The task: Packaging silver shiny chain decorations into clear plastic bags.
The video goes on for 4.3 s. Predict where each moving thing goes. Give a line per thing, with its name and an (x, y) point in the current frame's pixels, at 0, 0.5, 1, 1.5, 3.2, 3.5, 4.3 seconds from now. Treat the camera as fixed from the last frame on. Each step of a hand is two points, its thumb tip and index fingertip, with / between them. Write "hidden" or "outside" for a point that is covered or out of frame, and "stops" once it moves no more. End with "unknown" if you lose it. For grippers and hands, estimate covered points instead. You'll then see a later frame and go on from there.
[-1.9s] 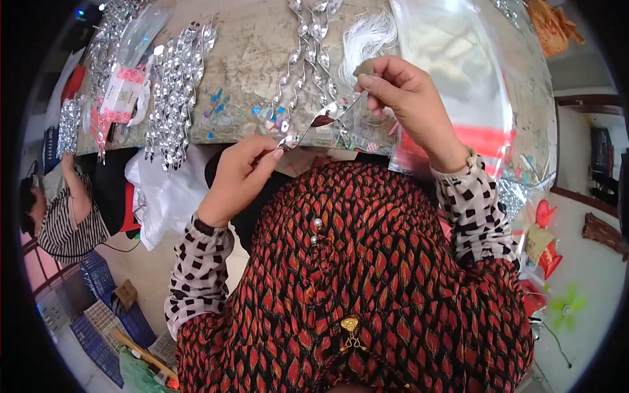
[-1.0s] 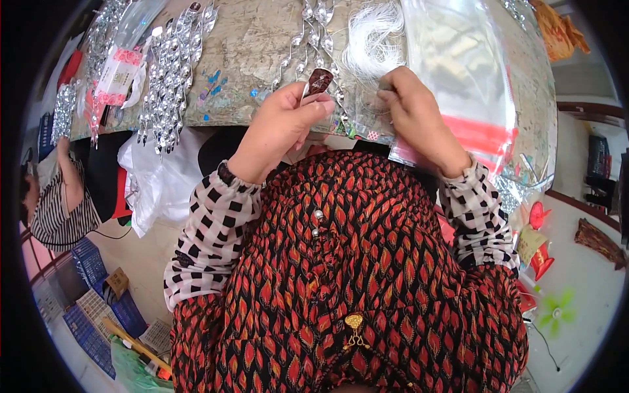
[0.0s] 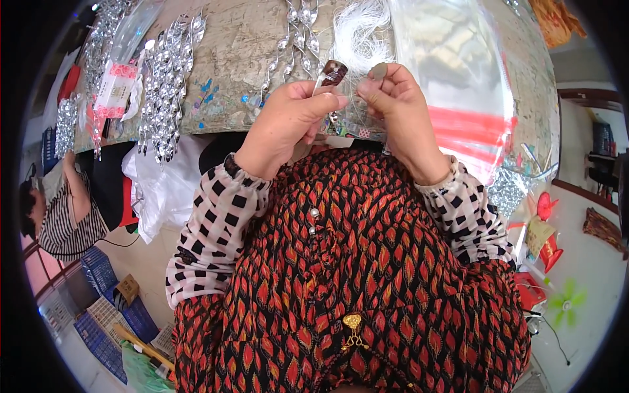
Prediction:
silver twisted spiral decoration: (319, 88) (294, 103) (275, 143) (283, 141) (315, 108) (301, 118) (382, 85)
thin white string: (354, 98) (327, 119) (328, 91) (328, 87) (339, 97) (348, 87) (429, 72)
left hand: (348, 99)/(342, 107) (321, 116)/(318, 120) (291, 86)/(320, 98) (303, 91)/(324, 100) (324, 113)/(335, 97) (327, 113)/(336, 97) (401, 90)/(412, 76)
right hand: (364, 85)/(370, 77) (340, 119)/(338, 113) (335, 94)/(337, 95) (336, 92)/(334, 90) (344, 101)/(352, 71) (357, 83)/(352, 77) (448, 60)/(447, 57)

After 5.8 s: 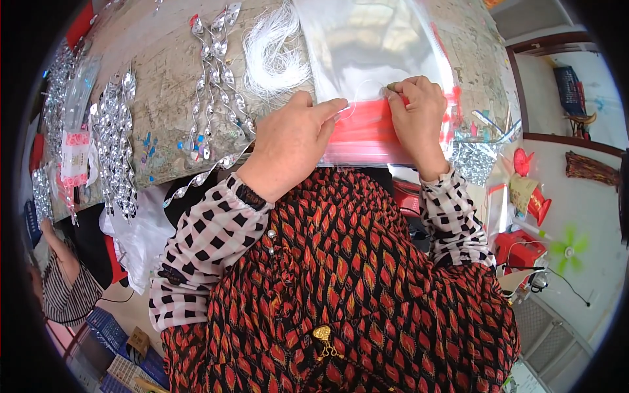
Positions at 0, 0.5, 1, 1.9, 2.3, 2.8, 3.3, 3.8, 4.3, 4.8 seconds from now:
silver twisted spiral decoration: (234, 159) (210, 171) (205, 217) (201, 243) hidden hidden hidden hidden hidden hidden
thin white string: (366, 101) (351, 94) (220, 195) (219, 190) (227, 184) (224, 193) (217, 193) (210, 188) (230, 207) (225, 213)
left hand: (330, 121)/(340, 106) (301, 117)/(312, 99) (195, 226)/(205, 214) (211, 199)/(219, 198) (215, 190)/(221, 187) (215, 197)/(220, 196) (207, 196)/(213, 193) (209, 199)/(214, 194) (225, 214)/(229, 214) (213, 209)/(219, 208)
right hand: (394, 92)/(395, 89) (383, 87)/(382, 86) (244, 156)/(248, 156) (222, 175)/(218, 164) (248, 177)/(234, 173) (238, 191)/(234, 185) (229, 208)/(224, 217) (240, 210)/(223, 203) (238, 203)/(225, 186) (220, 214)/(211, 184)

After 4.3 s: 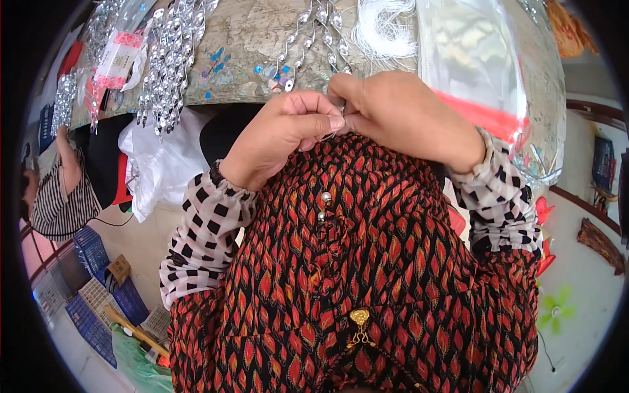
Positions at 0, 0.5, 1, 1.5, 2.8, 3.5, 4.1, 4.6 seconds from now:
silver twisted spiral decoration: (341, 41) (341, 41) (341, 41) (341, 41) (341, 41) (250, 46) (272, 132) (326, 82)
thin white string: (342, 116) (341, 117) (375, 66) (324, 64) hidden hidden hidden hidden
left hand: (335, 121)/(339, 123) (329, 106)/(335, 109) (323, 121)/(326, 124) (229, 150)/(249, 137) (297, 29)/(284, 14) outside (328, 85)/(332, 81) (368, 86)/(364, 83)
right hand: (348, 117)/(344, 91) (335, 116)/(333, 81) (439, 20)/(449, 6) (385, 33)/(387, 19) (352, 93)/(350, 71) (325, 142)/(316, 124) (406, 91)/(398, 84) (391, 85)/(395, 78)

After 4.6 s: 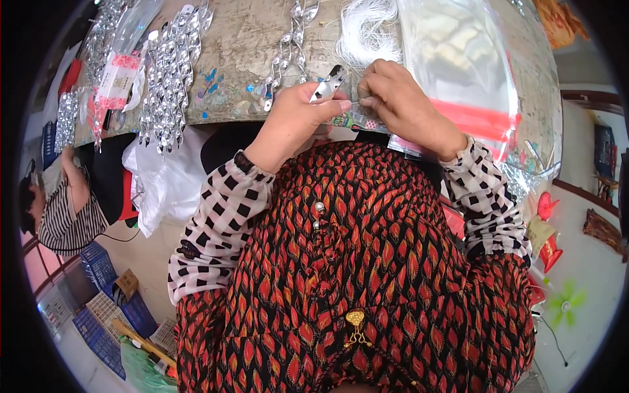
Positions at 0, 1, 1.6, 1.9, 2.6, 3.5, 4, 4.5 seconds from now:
silver twisted spiral decoration: (316, 98) (289, 95) (288, 133) (291, 139) (295, 141) (289, 117) (304, 119) (237, 167)
thin white string: (356, 98) (325, 103) (339, 74) (340, 75) (337, 75) (334, 87) (332, 100) (333, 101)
left hand: (346, 104)/(343, 101) (315, 96)/(318, 98) (307, 91)/(322, 89) (314, 92)/(329, 93) (319, 98)/(332, 95) (310, 112)/(319, 86) (299, 128)/(315, 103) (294, 138)/(305, 115)
right hand: (368, 100)/(371, 93) (339, 103)/(342, 100) (350, 82)/(348, 76) (353, 81)/(353, 76) (341, 85)/(342, 69) (348, 84)/(341, 56) (352, 99)/(351, 94) (372, 113)/(368, 107)

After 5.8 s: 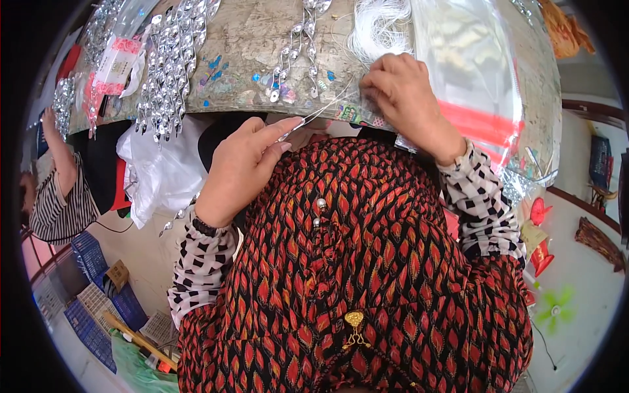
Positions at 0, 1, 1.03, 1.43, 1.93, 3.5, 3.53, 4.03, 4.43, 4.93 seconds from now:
silver twisted spiral decoration: (231, 172) (287, 124) (290, 124) hidden hidden hidden hidden hidden hidden (273, 177)
thin white string: (332, 102) (320, 111) (322, 112) (331, 119) (346, 100) (314, 100) (314, 100) (328, 129) (327, 132) (317, 149)
left hand: (280, 147)/(295, 121) (279, 143)/(287, 123) (279, 143)/(287, 126) (315, 151)/(337, 141) (327, 107)/(335, 106) (309, 114)/(315, 111) (310, 115)/(318, 113) (326, 129)/(327, 133) (322, 142)/(323, 143) (313, 136)/(315, 137)
right hand: (374, 91)/(367, 86) (369, 76)/(365, 71) (370, 78)/(369, 73) (351, 107)/(351, 102) (361, 98)/(355, 85) (343, 134)/(327, 121) (344, 136)/(329, 123) (334, 124)/(329, 106) (337, 137)/(326, 115) (332, 142)/(313, 113)

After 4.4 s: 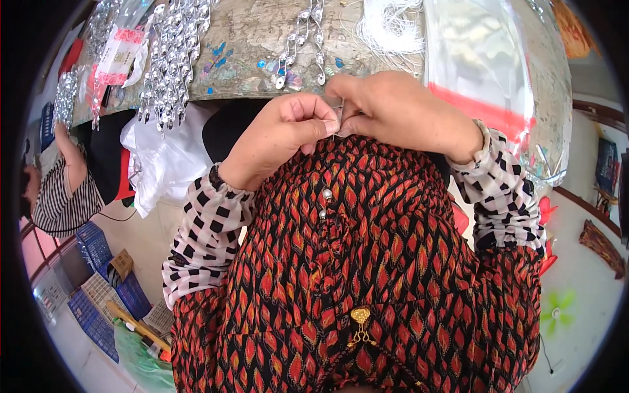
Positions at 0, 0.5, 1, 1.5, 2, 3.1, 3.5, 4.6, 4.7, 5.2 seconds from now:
silver twisted spiral decoration: hidden (281, 162) (271, 171) (245, 158) (251, 143) hidden hidden outside outside (196, 4)
thin white string: (340, 116) (329, 134) (328, 112) (342, 113) (345, 116) (371, 80) (339, 93) hidden hidden hidden
left hand: (334, 127)/(336, 127) (326, 119)/(327, 120) (312, 109)/(314, 110) (324, 124)/(332, 113) (325, 135)/(345, 122) (328, 117)/(334, 113) (301, 136)/(311, 145) (191, 0)/(182, 0) outside outside
right hand: (351, 122)/(340, 99) (345, 127)/(326, 96) (334, 105)/(325, 104) (340, 109)/(340, 100) (343, 110)/(340, 86) (408, 58)/(412, 27) (398, 59)/(390, 30) (354, 137)/(340, 116) (363, 151)/(349, 132) (380, 138)/(369, 121)

